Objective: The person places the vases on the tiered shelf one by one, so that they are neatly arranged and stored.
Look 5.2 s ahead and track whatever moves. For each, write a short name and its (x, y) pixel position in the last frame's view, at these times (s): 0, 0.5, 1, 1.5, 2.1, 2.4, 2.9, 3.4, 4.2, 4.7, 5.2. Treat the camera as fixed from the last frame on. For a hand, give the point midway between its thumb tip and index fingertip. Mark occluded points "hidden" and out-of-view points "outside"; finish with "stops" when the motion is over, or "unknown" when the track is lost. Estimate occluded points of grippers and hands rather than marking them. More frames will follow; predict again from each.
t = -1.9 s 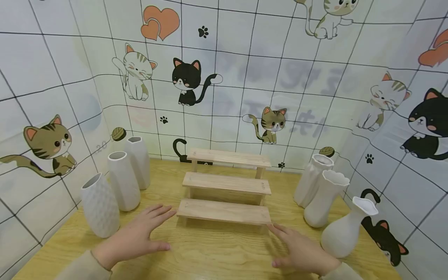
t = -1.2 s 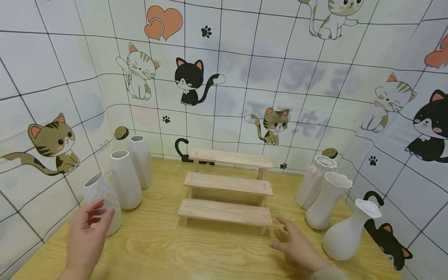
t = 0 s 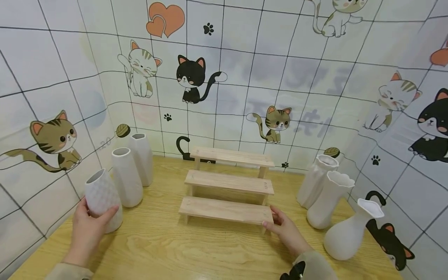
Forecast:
white diamond-textured vase: (104, 200) (105, 201) (125, 194) (161, 184) (194, 181) (204, 180) (213, 182) (216, 184) (219, 185) stops
left hand: (107, 199) (107, 201) (128, 196) (165, 186) (198, 182) (207, 181) (217, 183) (219, 184) (223, 185) stops

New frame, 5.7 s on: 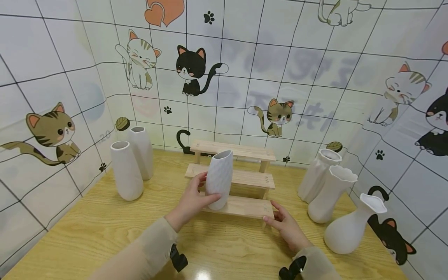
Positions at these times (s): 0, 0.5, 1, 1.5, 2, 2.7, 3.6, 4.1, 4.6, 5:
white bulbous narrow-necked vase: (351, 227) (351, 227) (351, 227) (351, 227) (351, 227) (351, 227) hidden hidden (352, 225) (339, 212)
left hand: (218, 184) (200, 189) (189, 196) (190, 198) stops

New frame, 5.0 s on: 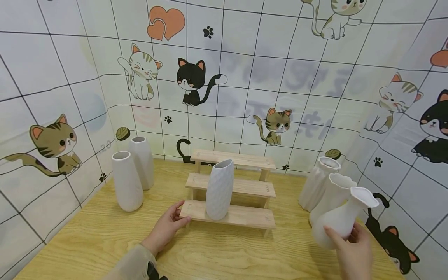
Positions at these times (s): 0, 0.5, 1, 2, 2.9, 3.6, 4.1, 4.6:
white bulbous narrow-necked vase: (340, 219) (309, 206) (284, 200) (256, 196) (247, 195) stops
right hand: (342, 221) (311, 209) (287, 202) (257, 197) (249, 196) (248, 196) (247, 196) (260, 200)

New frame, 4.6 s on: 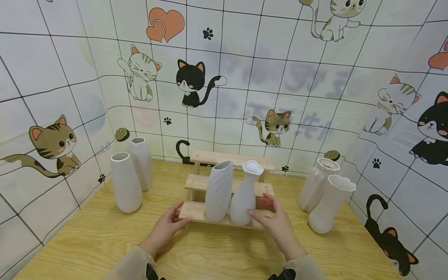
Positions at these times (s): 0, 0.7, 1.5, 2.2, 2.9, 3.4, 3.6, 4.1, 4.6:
white scallop-rimmed vase: (330, 205) (330, 205) (330, 205) (331, 204) (330, 204) (330, 205) (330, 205) (329, 205) (324, 197)
right hand: (259, 201) (314, 206) (338, 207) (331, 206) (333, 208) (331, 209) (331, 209) (329, 209) (324, 200)

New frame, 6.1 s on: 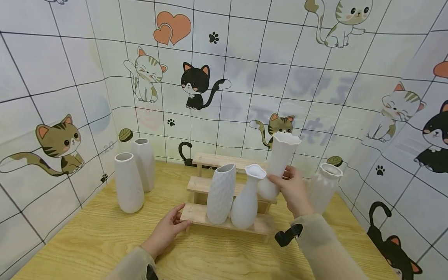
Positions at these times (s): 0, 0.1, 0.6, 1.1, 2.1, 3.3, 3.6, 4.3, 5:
white scallop-rimmed vase: (277, 166) (275, 165) (267, 163) (262, 161) stops
right hand: (278, 170) (275, 170) (266, 169) (263, 169) (261, 169) (265, 174) (273, 182) (289, 198) (280, 217)

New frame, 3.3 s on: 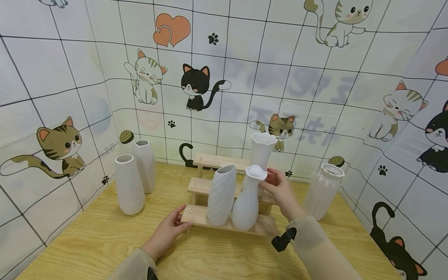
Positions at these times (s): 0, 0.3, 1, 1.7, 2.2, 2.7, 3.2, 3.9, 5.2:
left hand: (191, 214) (191, 214) (191, 214) (192, 214) (191, 214) (191, 213) (191, 212) (168, 198) (127, 188)
right hand: (266, 175) (273, 182) (290, 199) (281, 219) (273, 225) stops

